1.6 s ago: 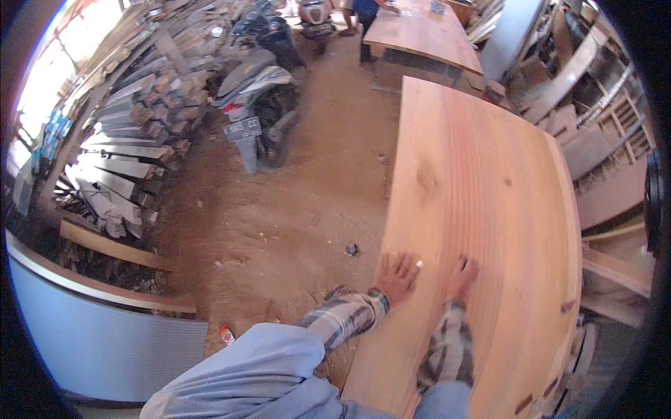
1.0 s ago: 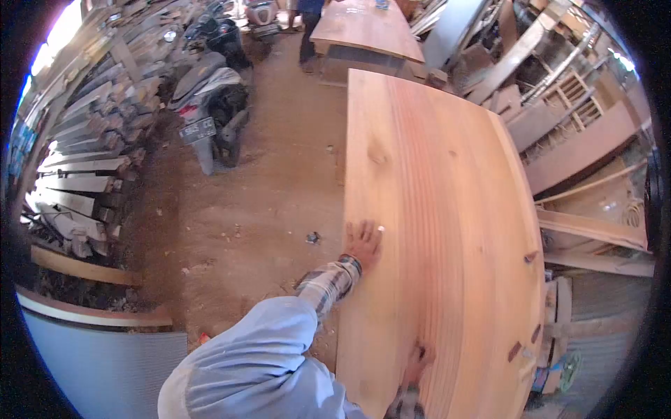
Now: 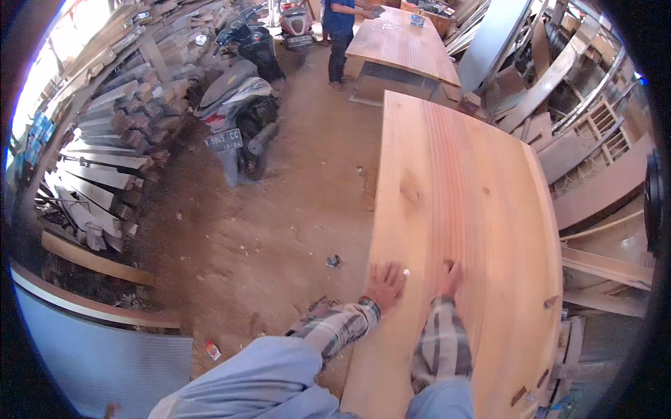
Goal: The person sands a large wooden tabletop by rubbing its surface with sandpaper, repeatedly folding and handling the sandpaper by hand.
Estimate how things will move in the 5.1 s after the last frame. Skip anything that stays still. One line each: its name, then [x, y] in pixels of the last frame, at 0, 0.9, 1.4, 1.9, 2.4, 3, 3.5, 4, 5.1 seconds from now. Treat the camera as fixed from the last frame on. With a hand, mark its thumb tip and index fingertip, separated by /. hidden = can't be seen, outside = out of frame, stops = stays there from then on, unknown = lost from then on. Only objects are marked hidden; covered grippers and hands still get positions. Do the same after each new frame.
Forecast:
folded dark red sandpaper: [450, 266] [450, 275] [433, 378] [441, 341] [444, 314] outside outside [418, 415] outside
left hand: [402, 291]/[405, 272] [401, 291]/[405, 272] [403, 292]/[405, 273] [402, 292]/[405, 273] [395, 296]/[396, 277] [389, 353]/[397, 337] [401, 363]/[415, 348] [404, 365]/[416, 350] [407, 383]/[416, 367]
right hand: [448, 263]/[448, 263] [448, 269]/[448, 270] [431, 373]/[435, 373] [440, 337]/[440, 339] [441, 314]/[443, 311] outside outside outside/[421, 414] outside

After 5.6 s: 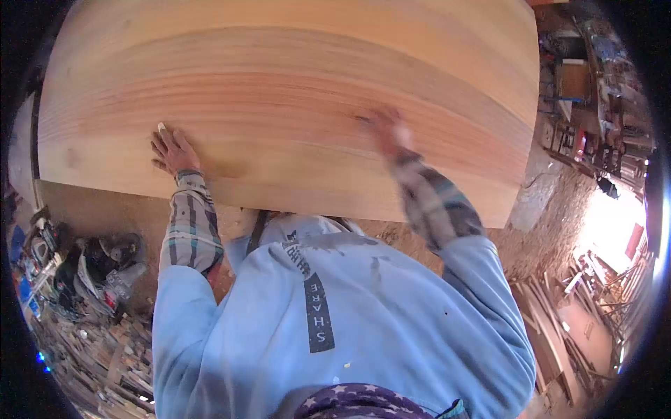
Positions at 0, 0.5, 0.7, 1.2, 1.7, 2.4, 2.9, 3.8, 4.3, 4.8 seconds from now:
folded dark red sandpaper: [365, 119] [270, 95] [343, 105] [204, 90] [352, 105] [363, 108] [339, 106] [384, 113] [225, 91] [186, 89]
right hand: [376, 125]/[373, 113] [279, 101]/[268, 91] [349, 114]/[338, 100] [208, 96]/[205, 87] [352, 110]/[349, 104] [359, 108]/[358, 105] [332, 108]/[336, 104] [377, 112]/[380, 109] [229, 100]/[220, 88] [193, 96]/[185, 89]

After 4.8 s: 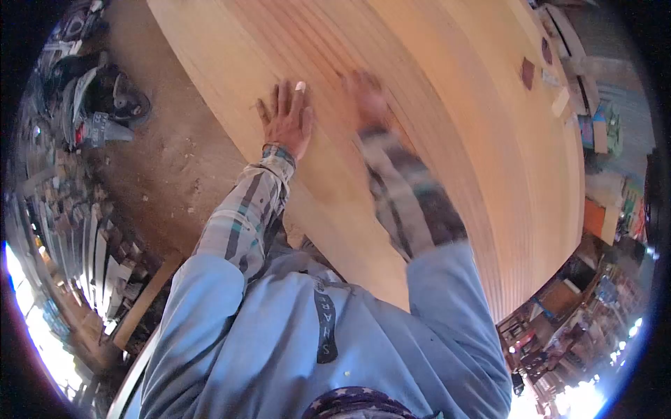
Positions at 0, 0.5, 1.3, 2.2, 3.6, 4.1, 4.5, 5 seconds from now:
folded dark red sandpaper: [345, 78] [456, 282] [444, 252] [423, 202] [413, 300] [406, 294] [396, 266] [375, 218]
left hand: [309, 110]/[299, 86] [307, 110]/[297, 85] [308, 108]/[298, 84] [320, 117]/[310, 91] [426, 302]/[430, 295] [421, 283]/[420, 273] [394, 264]/[394, 263] [388, 207]/[394, 210]
right hand: [344, 90]/[344, 77] [449, 281]/[451, 272] [442, 253]/[443, 243] [421, 205]/[426, 201] [421, 295]/[422, 287] [418, 295]/[420, 286] [414, 273]/[421, 266] [384, 246]/[390, 231]

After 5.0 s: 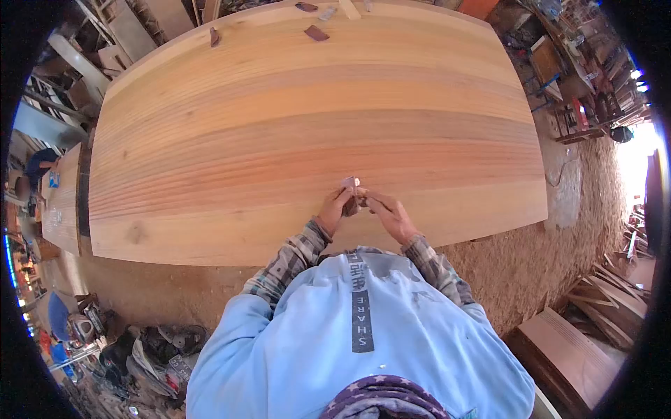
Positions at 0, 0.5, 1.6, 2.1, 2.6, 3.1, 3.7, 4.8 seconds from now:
folded dark red sandpaper: [351, 200] [308, 161] [408, 148] [339, 157] [368, 154] [494, 149] [501, 152] [531, 152]
left hand: [349, 187]/[359, 185] [310, 162]/[308, 160] [407, 153]/[411, 150] [345, 159]/[345, 156] [371, 157]/[377, 151] [496, 150]/[496, 149] [502, 153]/[504, 152] [532, 154]/[532, 152]
right hand: [370, 202]/[364, 194] [447, 185]/[456, 177] [450, 183]/[460, 175] [450, 186]/[461, 179] [452, 187]/[462, 178] [469, 201]/[480, 188] [542, 185]/[549, 187] [542, 186]/[548, 186]

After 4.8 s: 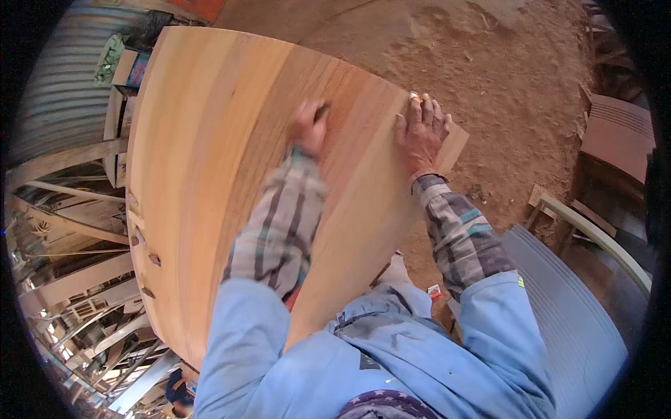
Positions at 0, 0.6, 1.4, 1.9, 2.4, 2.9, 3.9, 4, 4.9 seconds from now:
folded dark red sandpaper: [320, 111] [348, 72] [279, 207] [354, 65] [254, 263] [258, 252] [276, 184] [298, 140] [305, 124]
left hand: [327, 110]/[325, 105] [350, 73]/[348, 67] [282, 203]/[281, 196] [347, 76]/[349, 70] [265, 252]/[262, 247] [262, 257]/[262, 249] [277, 195]/[278, 182] [296, 153]/[297, 142] [305, 132]/[304, 125]

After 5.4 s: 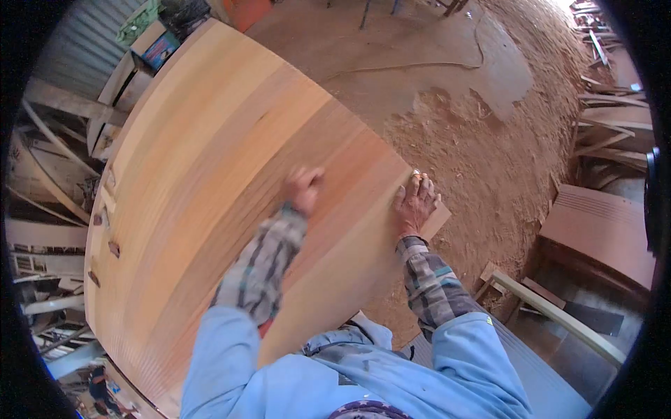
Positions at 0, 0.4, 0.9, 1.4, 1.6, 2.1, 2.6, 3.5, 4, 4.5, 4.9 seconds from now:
folded dark red sandpaper: [316, 179] [284, 207] [366, 127] [302, 194] [354, 142] [224, 284] [206, 304] [246, 258] [205, 303] [315, 181] [260, 239]
left hand: [318, 180]/[318, 176] [295, 203]/[296, 196] [361, 132]/[361, 129] [306, 192]/[306, 189] [350, 149]/[354, 144] [227, 287]/[226, 280] [214, 302]/[213, 296] [246, 262]/[247, 259] [209, 299]/[210, 297] [310, 187]/[313, 182] [263, 237]/[262, 234]

